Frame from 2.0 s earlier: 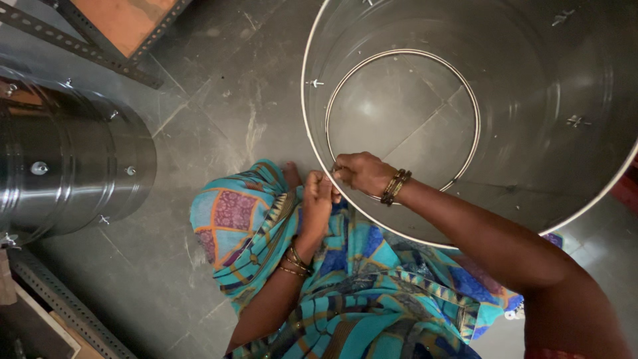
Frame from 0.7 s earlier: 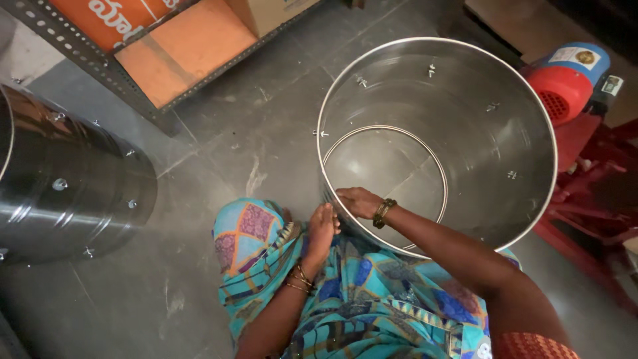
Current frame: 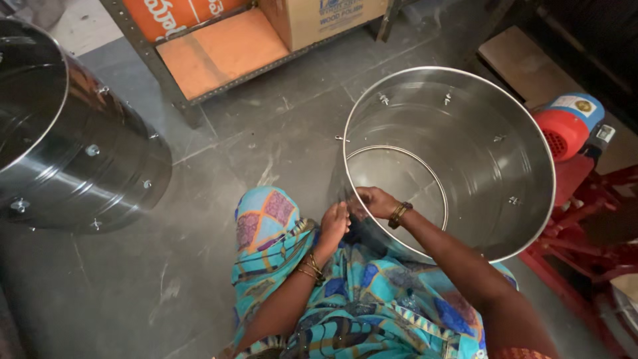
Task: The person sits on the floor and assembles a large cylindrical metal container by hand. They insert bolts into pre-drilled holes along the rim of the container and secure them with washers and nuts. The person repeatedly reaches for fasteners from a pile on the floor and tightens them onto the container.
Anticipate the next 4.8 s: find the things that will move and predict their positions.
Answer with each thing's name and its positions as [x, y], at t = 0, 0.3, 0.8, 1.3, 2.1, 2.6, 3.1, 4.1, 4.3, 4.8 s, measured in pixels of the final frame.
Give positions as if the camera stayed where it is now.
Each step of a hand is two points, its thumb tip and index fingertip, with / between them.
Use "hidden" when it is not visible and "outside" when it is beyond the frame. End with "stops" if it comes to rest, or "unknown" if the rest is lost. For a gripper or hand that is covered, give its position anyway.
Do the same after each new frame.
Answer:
large open steel cylinder: [439, 168] [439, 168] [439, 168] [435, 161] [428, 153] [406, 155] [416, 144] [443, 149] stops
left hand: [343, 204]/[347, 215] [343, 205]/[347, 214] [341, 206]/[345, 215] [343, 213]/[347, 217] [356, 226]/[347, 202] [348, 221]/[339, 203] [353, 223]/[344, 196] [362, 219]/[351, 195] [366, 219]/[360, 203] [365, 220]/[361, 208]
right hand: [355, 206]/[351, 205] [355, 203]/[353, 209] [353, 198]/[349, 193] [484, 251]/[486, 220] [393, 230]/[409, 231] [565, 275]/[562, 273] outside [436, 350]/outside [443, 354]/[446, 358] outside

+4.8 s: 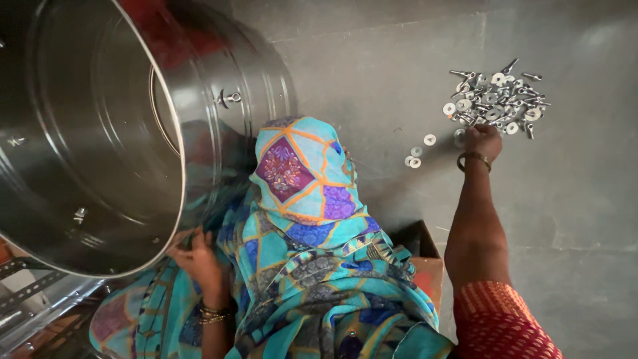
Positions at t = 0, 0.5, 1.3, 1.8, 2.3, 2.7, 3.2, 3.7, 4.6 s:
steel eye bolt: hidden hidden hidden [387, 159] [234, 310] [237, 307] [238, 316] [238, 304] [235, 292]
flat metal washer: [444, 144] [458, 141] [422, 147] [379, 153] [222, 307] [234, 297] [252, 279] [257, 266] hidden
small metal wing nut: hidden hidden hidden [393, 147] [229, 300] [242, 295] hidden hidden hidden
left hand: [201, 230]/[184, 233] [203, 234]/[185, 238] [201, 243]/[186, 245] [219, 259]/[197, 251] [235, 328]/[229, 321] [235, 316]/[230, 314] [246, 316]/[234, 314] [241, 307]/[237, 309] [236, 294]/[230, 289]
right hand: [475, 127]/[478, 125] [477, 128]/[467, 132] [473, 109]/[475, 110] [414, 143]/[391, 130] [238, 308]/[222, 283] [242, 293]/[230, 279] [255, 276]/[248, 268] [263, 264]/[261, 266] [249, 282]/[242, 269]

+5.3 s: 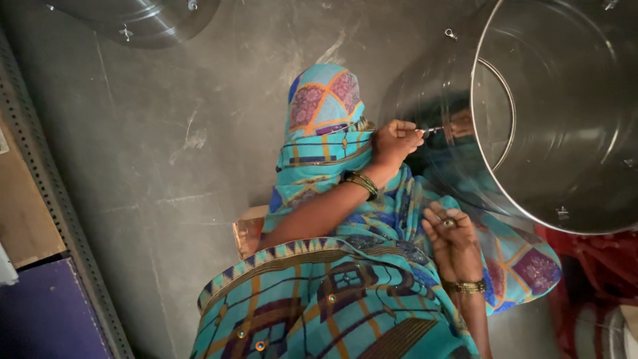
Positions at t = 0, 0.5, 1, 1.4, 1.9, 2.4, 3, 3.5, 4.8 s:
steel eye bolt: [427, 131] [432, 132] [430, 135] [430, 135] [426, 138] stops
left hand: [420, 132]/[414, 128] [424, 133]/[421, 128] [425, 136]/[423, 141] [424, 136]/[421, 139] [423, 139]/[419, 142] stops
right hand: [444, 225]/[449, 213] [498, 217]/[495, 202] [517, 123]/[511, 119] [461, 127]/[463, 125] [443, 129]/[447, 132] [439, 132]/[440, 133] [437, 130]/[435, 138] [437, 129]/[436, 140] [461, 104]/[438, 115]

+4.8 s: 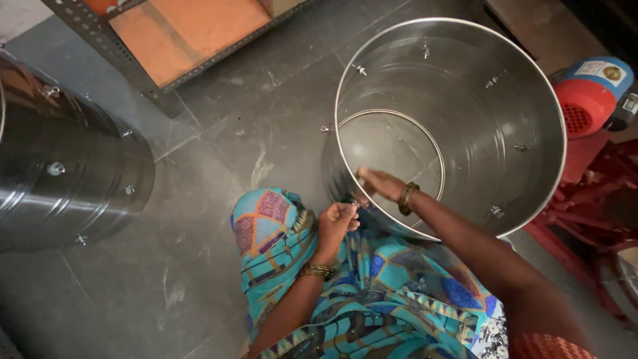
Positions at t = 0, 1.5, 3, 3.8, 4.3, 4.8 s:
right hand: [362, 169]/[355, 178] [356, 200]/[357, 202] [359, 202]/[364, 206] [360, 192]/[366, 201] stops

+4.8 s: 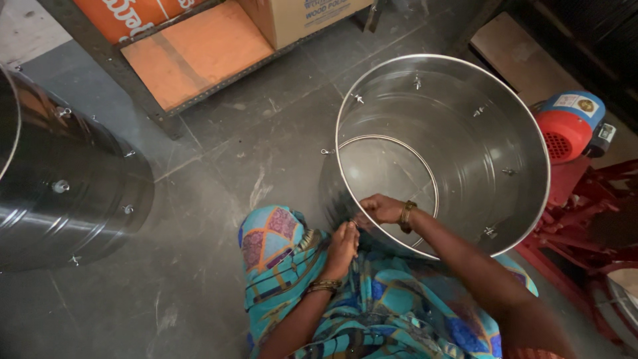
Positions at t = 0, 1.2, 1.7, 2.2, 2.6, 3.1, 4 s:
right hand: [357, 216]/[362, 221] [358, 216]/[360, 221] [355, 214]/[362, 219] [353, 216]/[364, 225] [356, 211]/[367, 225] [359, 190]/[358, 204] [353, 219]/[362, 226]

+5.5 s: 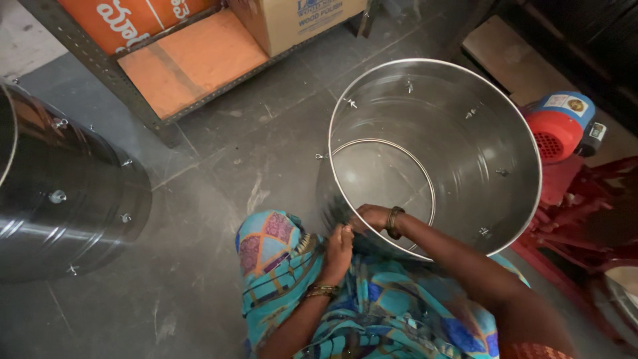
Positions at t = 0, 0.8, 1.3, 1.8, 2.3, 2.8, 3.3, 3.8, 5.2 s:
large open steel cylinder: [426, 162] [426, 162] [426, 162] [417, 162] [404, 163] [412, 157] [405, 145] [412, 142] [427, 138]
left hand: [347, 227]/[350, 236] [345, 224]/[351, 237] [347, 220]/[355, 232] [354, 227]/[342, 218] [336, 218]/[322, 206] [356, 233]/[332, 211] [355, 238]/[338, 213] [343, 219]/[345, 217] [364, 180]/[348, 195]
right hand: [353, 227]/[360, 231] [355, 222]/[353, 223] [426, 178]/[420, 174] [455, 254]/[468, 237] [393, 249]/[414, 250] [361, 238]/[367, 213] [473, 273]/[479, 266] outside outside

